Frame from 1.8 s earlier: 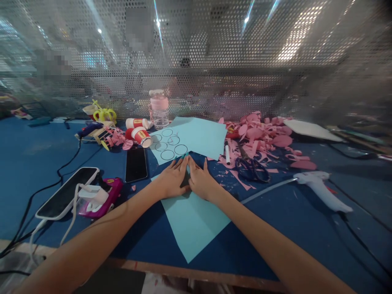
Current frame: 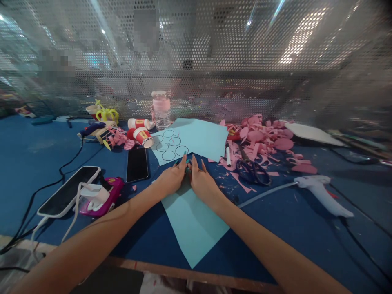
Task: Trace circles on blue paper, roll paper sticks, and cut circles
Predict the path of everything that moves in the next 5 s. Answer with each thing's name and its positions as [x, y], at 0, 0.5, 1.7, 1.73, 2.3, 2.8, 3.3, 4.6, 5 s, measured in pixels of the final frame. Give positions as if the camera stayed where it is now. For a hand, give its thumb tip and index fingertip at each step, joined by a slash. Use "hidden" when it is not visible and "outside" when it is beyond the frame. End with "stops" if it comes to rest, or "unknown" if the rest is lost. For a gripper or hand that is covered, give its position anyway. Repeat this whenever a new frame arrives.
plain light blue paper sheet: [193, 216] [193, 216] [193, 215] [193, 215] [192, 217] [192, 217] [192, 216] [192, 214] [193, 207]
left hand: [180, 174]/[186, 154] [180, 175]/[186, 152] [182, 173]/[186, 153] [182, 173]/[186, 153] [178, 178]/[188, 155] [183, 179]/[180, 153] [183, 179]/[184, 154] [186, 170]/[188, 154] [189, 166]/[191, 167]
right hand: [194, 175]/[192, 155] [194, 175]/[190, 155] [196, 174]/[195, 161] [196, 174]/[196, 160] [190, 183]/[192, 156] [188, 180]/[195, 153] [188, 180]/[192, 154] [191, 179]/[199, 151] [204, 168]/[217, 148]

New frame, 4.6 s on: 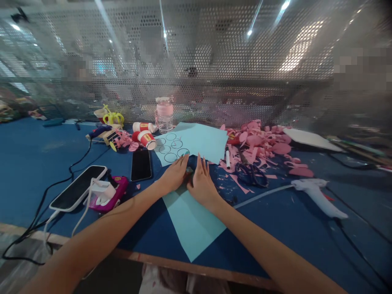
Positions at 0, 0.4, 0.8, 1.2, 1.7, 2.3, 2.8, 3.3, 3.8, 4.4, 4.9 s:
plain light blue paper sheet: [192, 212] [193, 207] [195, 199] [194, 202] [197, 207] [196, 203] [196, 202] [179, 179] [211, 184] [214, 191] [216, 193]
left hand: [187, 171]/[190, 156] [190, 167]/[192, 169] [188, 165]/[190, 164] [188, 167]/[188, 153] [193, 159]/[193, 163] [194, 163]/[193, 161] [189, 155]/[190, 159] [171, 140]/[170, 144] [192, 142]/[190, 143] [199, 154]/[195, 154] [199, 159]/[195, 158]
right hand: [192, 179]/[200, 153] [204, 169]/[217, 150] [207, 168]/[211, 161] [193, 181]/[199, 175] [195, 177]/[204, 180] [201, 174]/[203, 174] [202, 168]/[202, 171] [211, 185]/[215, 194] [231, 177]/[225, 177] [222, 179]/[233, 180] [223, 179]/[233, 179]

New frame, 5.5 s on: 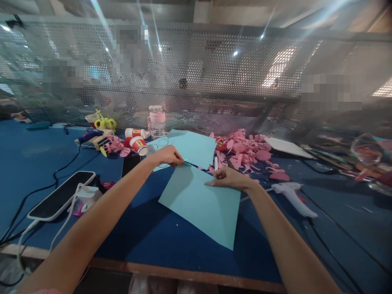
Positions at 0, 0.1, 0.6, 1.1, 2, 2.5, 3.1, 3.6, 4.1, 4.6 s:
plain light blue paper sheet: [202, 200] [202, 200] [202, 202] [206, 206] [208, 220] [210, 220] [211, 218] stops
left hand: [184, 166]/[182, 165] [184, 166]/[183, 165] [185, 168]/[183, 166] [191, 174]/[189, 172] [188, 178]/[193, 177] [188, 180]/[192, 178] [190, 181]/[192, 179] [190, 182]/[192, 177] stops
right hand: [210, 184]/[222, 183] [210, 185]/[221, 184] [210, 187]/[221, 184] [198, 163]/[203, 171] [197, 168]/[203, 174] [197, 170]/[201, 175] [196, 171]/[204, 174] [197, 169]/[199, 171] [193, 173]/[192, 176] [193, 174]/[193, 180]

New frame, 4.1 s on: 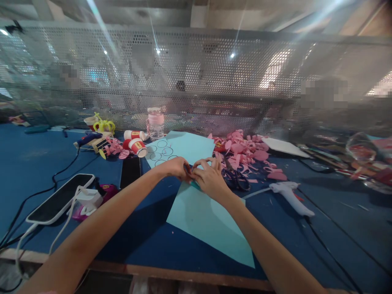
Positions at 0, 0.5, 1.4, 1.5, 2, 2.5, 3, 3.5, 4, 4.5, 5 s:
plain light blue paper sheet: [209, 218] [211, 217] [211, 216] [211, 214] [209, 211] [209, 213] [202, 213] [198, 212] [195, 209] [197, 207] [197, 204]
left hand: [190, 184]/[190, 176] [187, 184]/[190, 178] [189, 187]/[189, 179] [190, 188]/[190, 181] [187, 187]/[189, 181] [189, 188]/[189, 182] [186, 187]/[184, 178] [179, 182]/[181, 180] [179, 175]/[182, 173] [182, 176]/[183, 172] [183, 178]/[182, 172]
right hand: [191, 174]/[190, 177] [192, 175]/[191, 181] [191, 176]/[192, 183] [191, 177]/[193, 183] [191, 177]/[192, 182] [191, 176]/[192, 181] [189, 176]/[189, 180] [188, 175]/[187, 179] [183, 172]/[189, 178] [187, 173]/[189, 175] [186, 169]/[198, 176]

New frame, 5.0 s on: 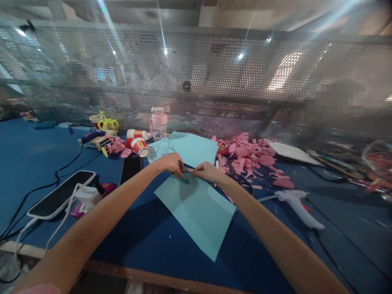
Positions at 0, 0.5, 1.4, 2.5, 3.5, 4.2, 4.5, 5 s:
plain light blue paper sheet: [197, 208] [199, 207] [199, 204] [201, 202] [202, 200] [194, 214] [195, 217] [194, 220]
left hand: [183, 180]/[183, 174] [183, 179]/[185, 175] [183, 182]/[184, 176] [184, 183]/[184, 177] [185, 181]/[185, 177] [177, 189]/[180, 180] [185, 210]/[184, 181] [189, 205]/[185, 179]
right hand: [187, 172]/[199, 179] [186, 172]/[197, 179] [187, 174]/[191, 179] [189, 174]/[190, 178] [192, 175]/[192, 176] [186, 183]/[189, 185] [188, 180]/[190, 186] [189, 197]/[188, 178]

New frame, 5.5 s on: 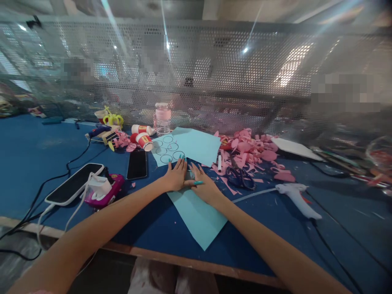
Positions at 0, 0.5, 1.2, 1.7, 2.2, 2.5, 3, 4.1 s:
left hand: [195, 180]/[188, 162] [197, 185]/[188, 157] [195, 185]/[186, 156] [196, 183]/[188, 157] [195, 182]/[189, 156] [197, 183]/[191, 155] [195, 185]/[192, 156] [198, 189]/[190, 157]
right hand: [192, 183]/[191, 163] [192, 181]/[196, 157] [192, 183]/[192, 157] [189, 181]/[195, 154] [191, 179]/[196, 156] unknown

